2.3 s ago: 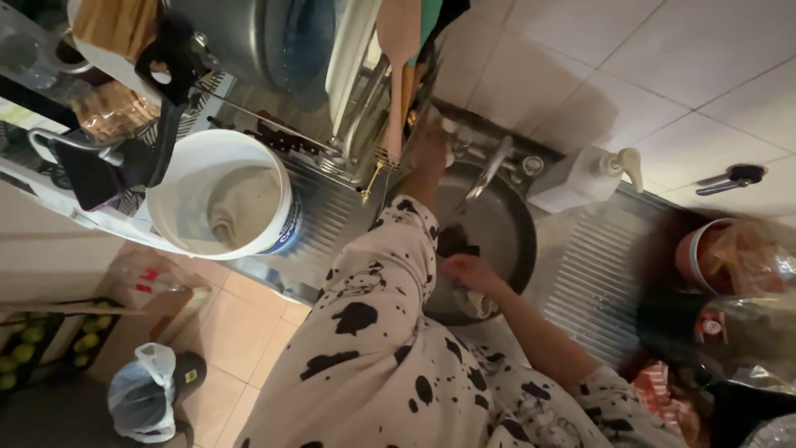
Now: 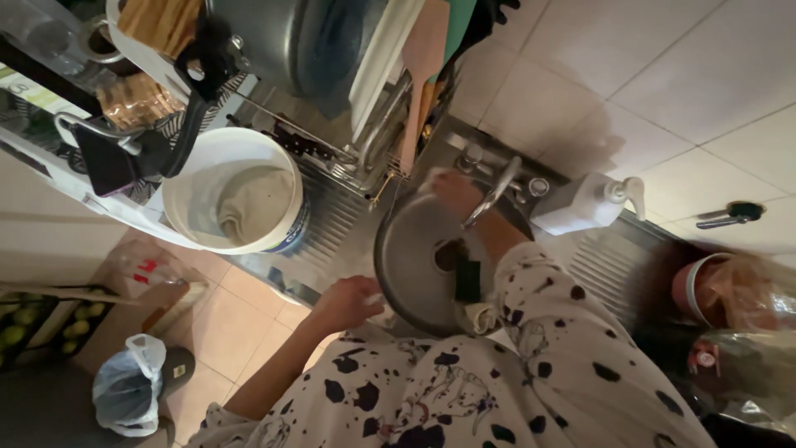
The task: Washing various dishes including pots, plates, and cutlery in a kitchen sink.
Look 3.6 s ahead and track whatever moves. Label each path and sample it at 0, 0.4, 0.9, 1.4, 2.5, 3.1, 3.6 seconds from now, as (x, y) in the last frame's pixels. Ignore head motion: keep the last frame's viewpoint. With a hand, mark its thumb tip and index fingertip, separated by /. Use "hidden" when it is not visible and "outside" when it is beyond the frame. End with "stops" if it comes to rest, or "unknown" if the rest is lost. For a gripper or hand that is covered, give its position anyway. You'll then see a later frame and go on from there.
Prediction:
white dishcloth: (480, 317) (480, 317) (455, 325) (397, 249) (460, 271) (451, 273) (446, 269)
left hand: (389, 310)/(381, 294) (400, 308)/(395, 297) (399, 293)/(400, 286) (384, 286)/(384, 283) (459, 246)/(452, 223) (452, 212)/(452, 211) (439, 202)/(433, 201)
right hand: (435, 194)/(431, 188) (506, 255)/(513, 252) (449, 308)/(455, 312) (387, 260)/(387, 249) (472, 228)/(470, 218) (441, 211)/(447, 217) (452, 253)/(452, 247)

